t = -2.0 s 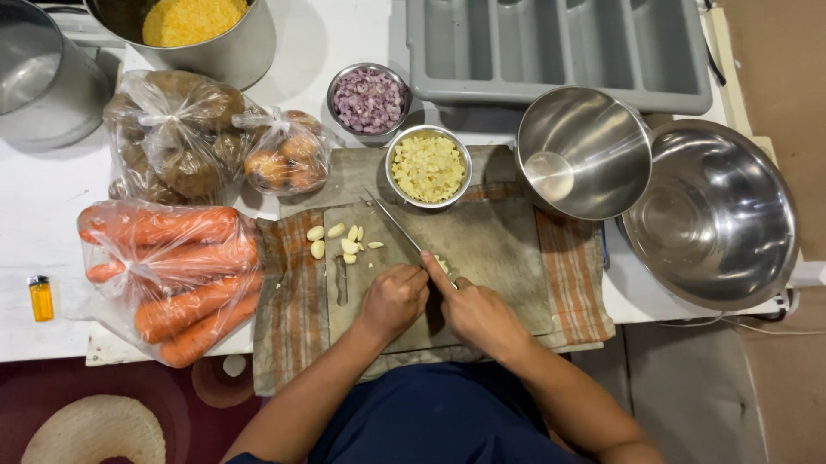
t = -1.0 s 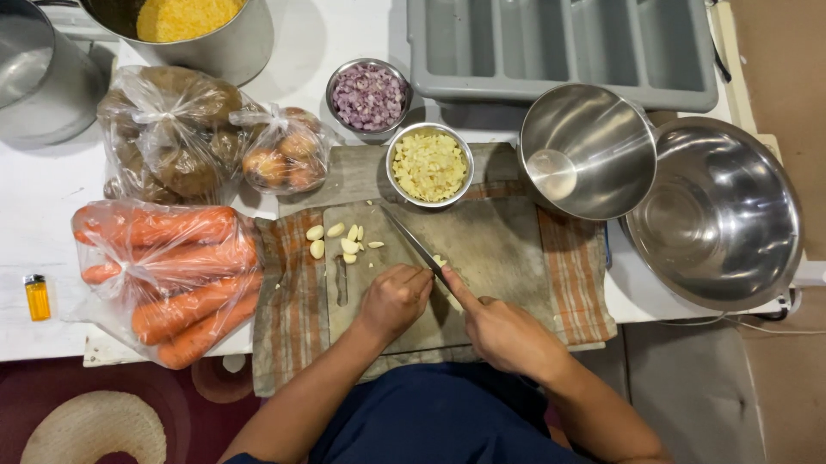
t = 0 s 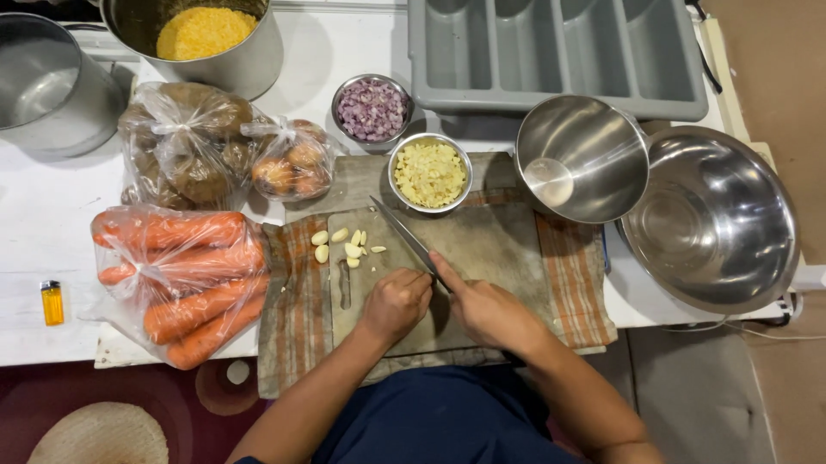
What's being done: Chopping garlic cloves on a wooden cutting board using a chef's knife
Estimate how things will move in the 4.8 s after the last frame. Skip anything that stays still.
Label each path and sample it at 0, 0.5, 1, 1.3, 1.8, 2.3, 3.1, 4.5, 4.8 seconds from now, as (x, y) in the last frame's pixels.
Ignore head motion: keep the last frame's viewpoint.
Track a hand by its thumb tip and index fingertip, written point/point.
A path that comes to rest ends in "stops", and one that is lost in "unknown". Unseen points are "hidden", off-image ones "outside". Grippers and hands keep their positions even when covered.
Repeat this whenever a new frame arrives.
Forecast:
bunch of chopped garlic pieces: (436, 266) (436, 266) (436, 266) (437, 266) (437, 266) (437, 267) (437, 269) (447, 282) (449, 284)
right hand: (459, 304)/(437, 252) (467, 318)/(445, 268) (450, 298)/(428, 254) (460, 309)/(437, 257) (465, 317)/(443, 269) (453, 302)/(431, 255) (467, 324)/(446, 273) (470, 306)/(442, 256) (474, 307)/(445, 257)

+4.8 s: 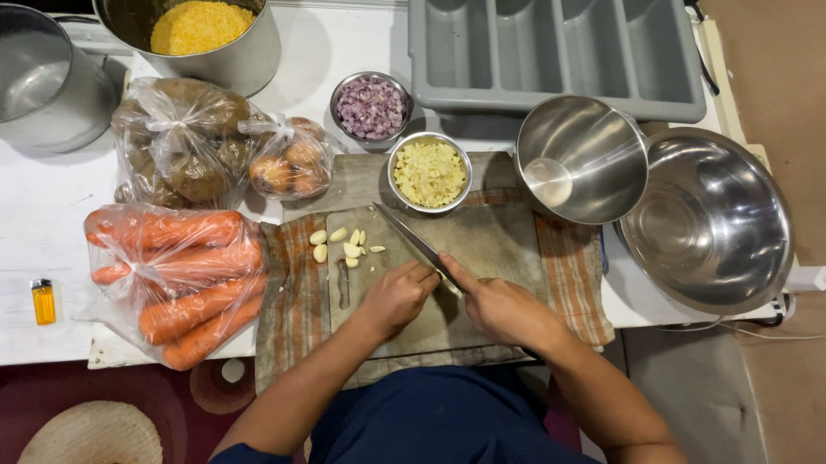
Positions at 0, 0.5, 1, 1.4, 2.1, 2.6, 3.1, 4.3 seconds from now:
chef's knife with black handle: (436, 262) (430, 262) (424, 254) (421, 253) (422, 253) (432, 264) (428, 260) (425, 256)
bunch of chopped garlic pieces: (449, 284) (441, 278) (437, 276) (446, 268) stops
right hand: (475, 307)/(446, 256) (466, 315)/(441, 263) (460, 304)/(434, 252) (457, 304)/(432, 257) (458, 303)/(435, 258) (470, 313)/(446, 268) (465, 312)/(441, 262) (461, 309)/(438, 261)

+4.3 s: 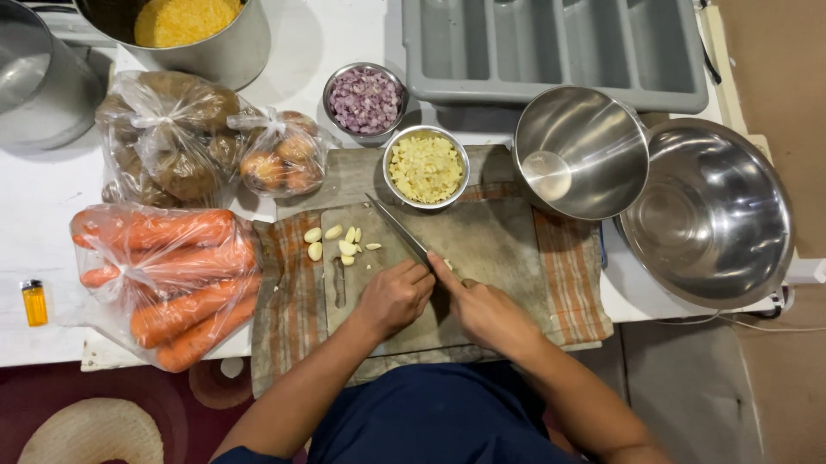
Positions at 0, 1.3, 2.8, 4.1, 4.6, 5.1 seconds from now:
chef's knife with black handle: (422, 254) (432, 262) (418, 248) (437, 265) (426, 255) (444, 266)
right hand: (459, 307)/(435, 259) (470, 310)/(442, 258) (452, 295)/(428, 243) (471, 312)/(444, 261) (461, 304)/(437, 252) (479, 315)/(452, 264)

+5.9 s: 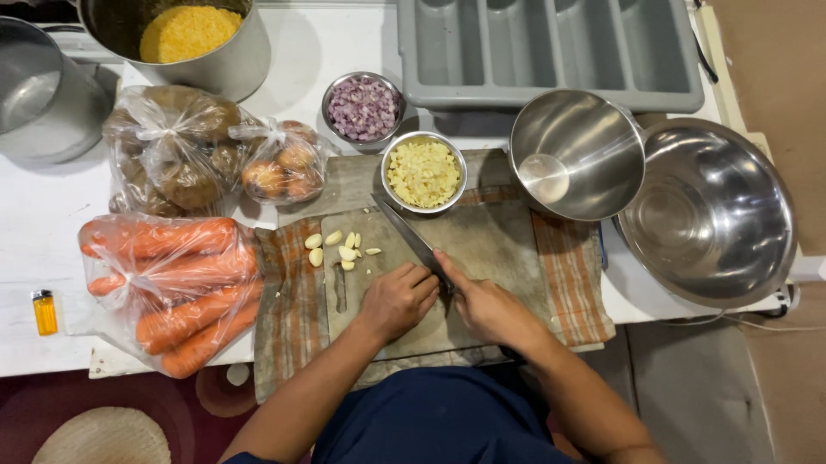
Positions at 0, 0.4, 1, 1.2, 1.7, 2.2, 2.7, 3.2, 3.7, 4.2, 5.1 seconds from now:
chef's knife with black handle: (429, 258) (438, 267) (433, 262) (431, 261) (435, 268) (430, 264) (450, 253) (456, 270) (448, 267) (439, 255) (443, 257)
right hand: (460, 304)/(439, 253) (474, 314)/(448, 265) (466, 307)/(442, 256) (466, 318)/(445, 264) (467, 319)/(446, 263) (463, 313)/(440, 260) (480, 293)/(461, 245) (486, 311)/(460, 262) (486, 311)/(455, 270) (474, 295)/(449, 250) (481, 301)/(455, 253)

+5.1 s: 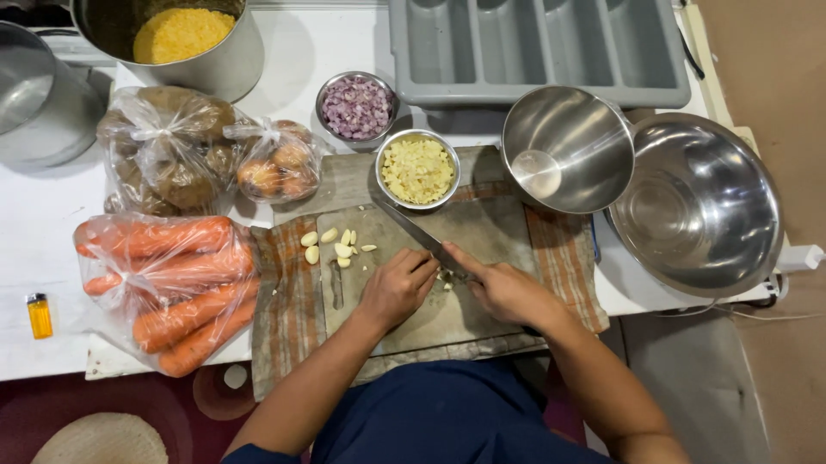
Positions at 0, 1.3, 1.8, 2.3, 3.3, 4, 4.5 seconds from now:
chef's knife with black handle: (439, 251) (458, 261) (437, 273) (463, 276) (521, 274) (490, 290) (487, 294)
left hand: (437, 270)/(437, 265) (425, 269)/(427, 264) (460, 280)/(461, 267) (450, 279)/(438, 243) (430, 266)/(431, 252) (445, 293)/(431, 262) (438, 277)/(423, 250)
right hand: (477, 294)/(450, 248) (489, 295)/(471, 236) (479, 302)/(483, 283) (498, 305)/(500, 291) (559, 299)/(552, 277) (528, 311)/(512, 290) (522, 312)/(505, 290)

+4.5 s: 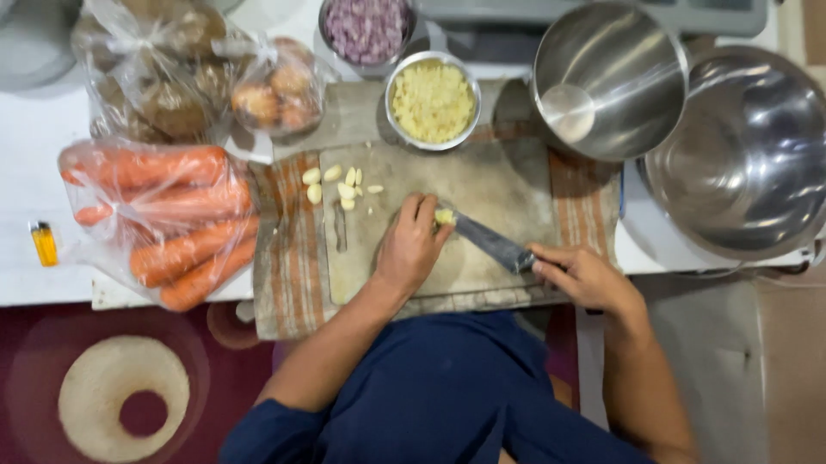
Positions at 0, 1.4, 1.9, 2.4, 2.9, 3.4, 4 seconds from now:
chef's knife with black handle: (501, 249) (479, 261) (475, 254) (472, 243) (499, 227) (509, 256) (497, 258)
bunch of chopped garlic pieces: (444, 217) (427, 215) (423, 219) (426, 196) (424, 105) hidden hidden
left hand: (449, 229)/(434, 199) (432, 228)/(436, 202) (429, 233)/(439, 207) (431, 207)/(431, 188) (443, 106)/(440, 86) (418, 108)/(444, 94) (437, 82)/(452, 58)
right hand: (537, 270)/(520, 246) (511, 283)/(504, 260) (508, 280)/(499, 254) (502, 278)/(498, 251) (524, 268)/(526, 240) (535, 290)/(535, 264) (523, 292)/(521, 270)

